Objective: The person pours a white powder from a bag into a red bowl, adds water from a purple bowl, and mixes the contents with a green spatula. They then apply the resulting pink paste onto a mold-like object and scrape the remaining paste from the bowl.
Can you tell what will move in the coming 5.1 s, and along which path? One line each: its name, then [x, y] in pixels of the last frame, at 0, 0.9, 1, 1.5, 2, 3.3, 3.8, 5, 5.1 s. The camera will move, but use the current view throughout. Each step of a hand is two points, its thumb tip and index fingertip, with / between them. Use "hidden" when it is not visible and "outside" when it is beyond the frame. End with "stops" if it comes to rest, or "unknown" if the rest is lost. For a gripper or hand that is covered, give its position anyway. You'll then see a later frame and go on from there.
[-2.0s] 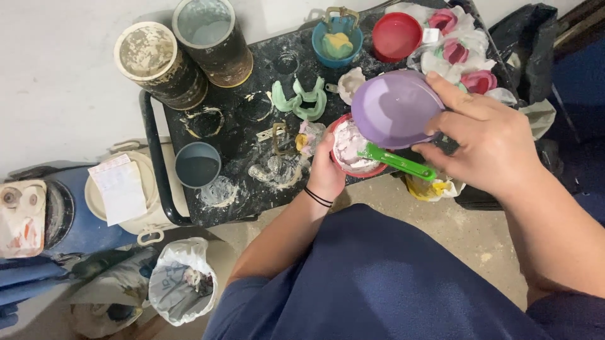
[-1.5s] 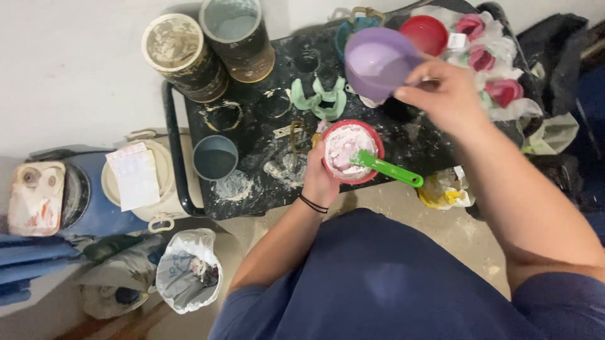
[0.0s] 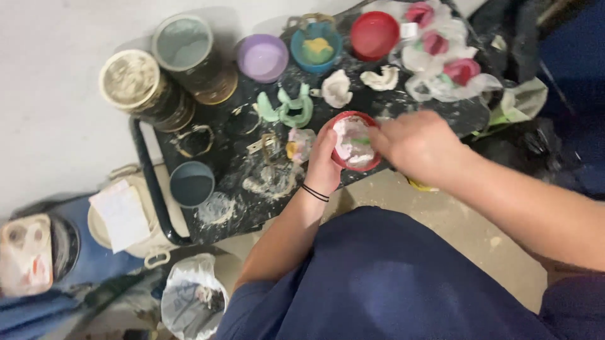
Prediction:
red mixing bowl: [354, 141] [353, 131] [364, 129] [368, 129] [366, 125] [362, 121] [372, 123] [360, 123] [359, 117]
green spatula: [362, 142] [381, 146] [382, 141] [385, 139] [388, 132] [391, 128] [394, 114] [384, 120] [383, 122]
left hand: [331, 130]/[338, 117] [338, 121]/[339, 102] [345, 118]/[351, 96] [350, 117]/[358, 95] [354, 118]/[357, 96] [352, 106]/[346, 103] [354, 107]/[355, 101] [352, 120]/[350, 95] [353, 114]/[348, 90]
right hand: [386, 139]/[383, 138] [397, 146]/[401, 146] [391, 136]/[398, 138] [400, 136]/[403, 134] [400, 132]/[402, 126] [399, 141]/[402, 136] [405, 122]/[401, 109] [392, 127]/[396, 123] [395, 128]/[393, 122]

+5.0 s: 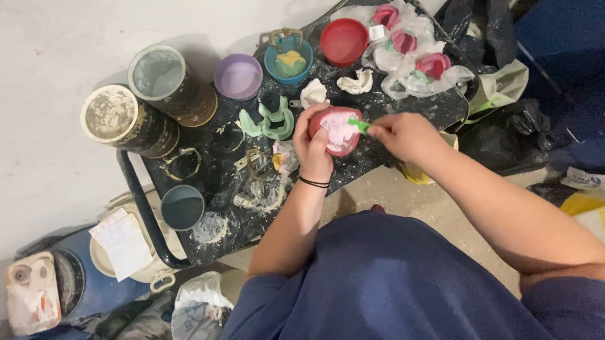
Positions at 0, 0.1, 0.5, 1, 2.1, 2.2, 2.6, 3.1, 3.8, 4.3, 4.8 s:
red mixing bowl: [337, 130] [335, 124] [352, 124] [334, 136] [341, 128] [340, 125] [347, 125] [372, 136] [348, 127] [352, 125] [356, 122]
green spatula: [360, 125] [358, 127] [369, 108] [354, 154] [351, 146] [354, 156] [371, 124] [406, 104] [361, 159] [360, 157] [363, 142]
left hand: [329, 129]/[324, 104] [328, 123]/[322, 99] [342, 146]/[330, 101] [327, 126]/[313, 119] [337, 120]/[326, 102] [338, 123]/[324, 99] [344, 123]/[333, 97] [360, 142]/[353, 109] [339, 141]/[326, 108] [347, 117]/[331, 98] [356, 126]/[343, 94]
right hand: [370, 130]/[374, 125] [372, 131]/[371, 125] [387, 112]/[380, 103] [361, 167]/[361, 159] [372, 164]/[359, 144] [360, 166]/[356, 146] [384, 132]/[381, 122] [406, 105]/[393, 100] [367, 161]/[362, 169] [367, 174]/[358, 152] [377, 155]/[370, 137]

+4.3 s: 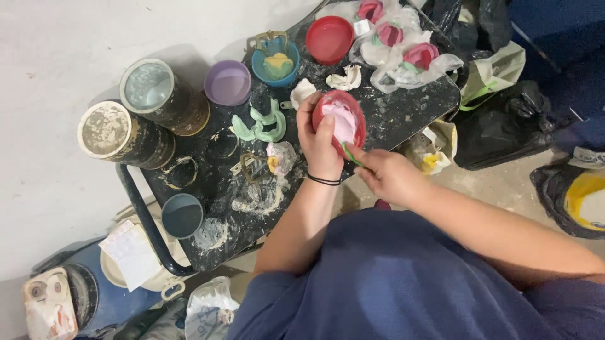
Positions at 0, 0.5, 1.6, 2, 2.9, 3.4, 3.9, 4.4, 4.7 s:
red mixing bowl: [340, 122] [342, 119] [360, 122] [348, 122] [343, 121] [345, 119] [369, 134] [344, 126] [356, 118]
green spatula: [351, 154] [352, 139] [390, 96] [357, 156] [352, 130] [370, 115] [379, 108] [361, 149] [383, 135]
left hand: [333, 115]/[317, 97] [342, 123]/[327, 92] [354, 116]/[339, 102] [332, 140]/[322, 108] [339, 116]/[326, 92] [343, 120]/[331, 92] [353, 136]/[350, 112] [334, 126]/[319, 105] [340, 122]/[323, 101]
right hand: [359, 170]/[349, 149] [367, 150]/[359, 133] [404, 106]/[394, 97] [364, 158]/[362, 167] [377, 145]/[361, 126] [384, 119]/[381, 106] [396, 99]/[389, 92] [365, 158]/[361, 153] [388, 139]/[384, 139]

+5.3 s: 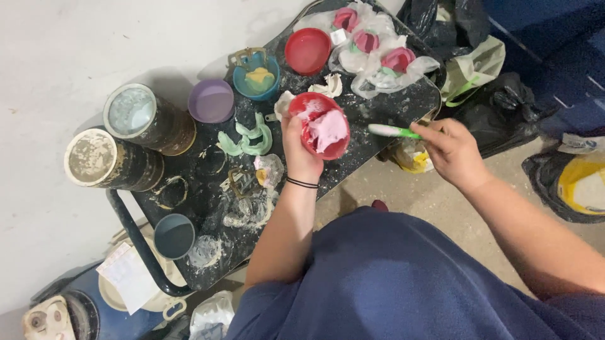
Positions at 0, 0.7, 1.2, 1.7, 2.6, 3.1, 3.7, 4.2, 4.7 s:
red mixing bowl: [320, 126] [346, 135] [363, 129] [348, 128] [354, 133] [353, 130] [356, 127] [358, 128] [344, 124]
green spatula: [402, 132] [380, 126] [380, 103] [370, 113] [356, 138] [344, 148] [357, 113] [384, 98] [359, 158]
left hand: [300, 115]/[298, 107] [335, 119]/[333, 105] [352, 149]/[343, 101] [339, 123]/[328, 95] [331, 116]/[336, 96] [333, 114]/[335, 96] [341, 111]/[338, 92] [350, 119]/[346, 99] [320, 117]/[323, 98]
right hand: [422, 137]/[411, 130] [400, 127]/[399, 117] [397, 104]/[393, 95] [398, 121]/[393, 107] [384, 154]/[372, 140] [377, 161]/[366, 149] [383, 139]/[377, 130] [415, 107]/[392, 89] [365, 163]/[355, 160]

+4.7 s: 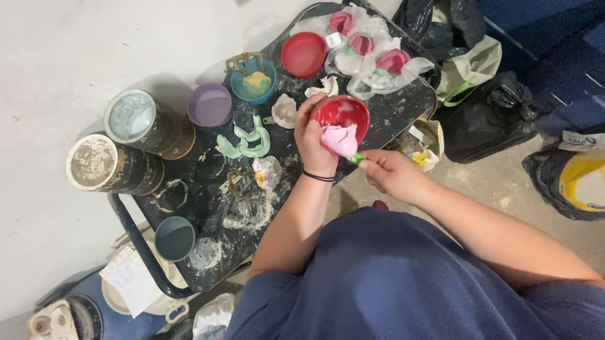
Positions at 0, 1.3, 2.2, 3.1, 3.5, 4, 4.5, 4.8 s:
red mixing bowl: [340, 123] [293, 166] stops
green spatula: [357, 158] [353, 123] [349, 141] [355, 132] [325, 119] [343, 122] [354, 121] [343, 115]
metal dental impression tray: [246, 214] [240, 221] [304, 165] [299, 150] [292, 138] [307, 139] [313, 139] [314, 141]
left hand: [318, 117]/[321, 99] [255, 220]/[238, 215] [316, 170]/[299, 145] [342, 156]/[306, 126] [327, 149]/[288, 112] [342, 151]/[308, 114] [344, 151]/[316, 115] [342, 151]/[315, 117]
right hand: [363, 163]/[354, 160] [361, 126]/[370, 144] [332, 153]/[333, 144] [340, 142]/[342, 131] [363, 104]/[337, 91] [362, 134]/[354, 109] [363, 136]/[359, 111] [366, 122]/[356, 101]

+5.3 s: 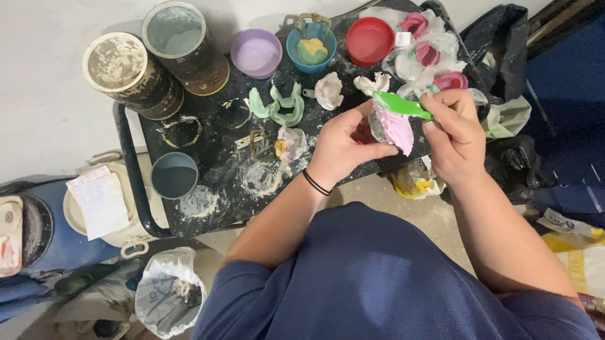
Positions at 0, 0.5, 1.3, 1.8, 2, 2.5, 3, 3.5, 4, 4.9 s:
green spatula: [406, 107] [398, 106] [406, 107] [405, 113] [409, 114] [423, 110] [400, 121] [429, 139] [421, 150] [411, 131]
metal dental impression tray: [388, 127] [387, 131] [391, 136] [384, 136] [382, 138] [376, 135] [364, 127] [349, 112] [353, 110] [361, 115]
left hand: [396, 151]/[379, 105] [395, 154]/[382, 111] [397, 164]/[389, 124] [393, 165]/[378, 101] [391, 168]/[377, 106] [367, 143]/[372, 114] [356, 144]/[358, 98] [361, 135]/[348, 92] [363, 134]/[354, 96] [374, 143]/[355, 98]
right hand: [427, 120]/[426, 95] [420, 119]/[417, 95] [420, 122]/[421, 97] [414, 130]/[419, 105] [420, 129]/[423, 107] [454, 125]/[447, 106] [444, 133]/[425, 120] [438, 142]/[457, 173] [421, 157]/[437, 153] [429, 149]/[428, 134]

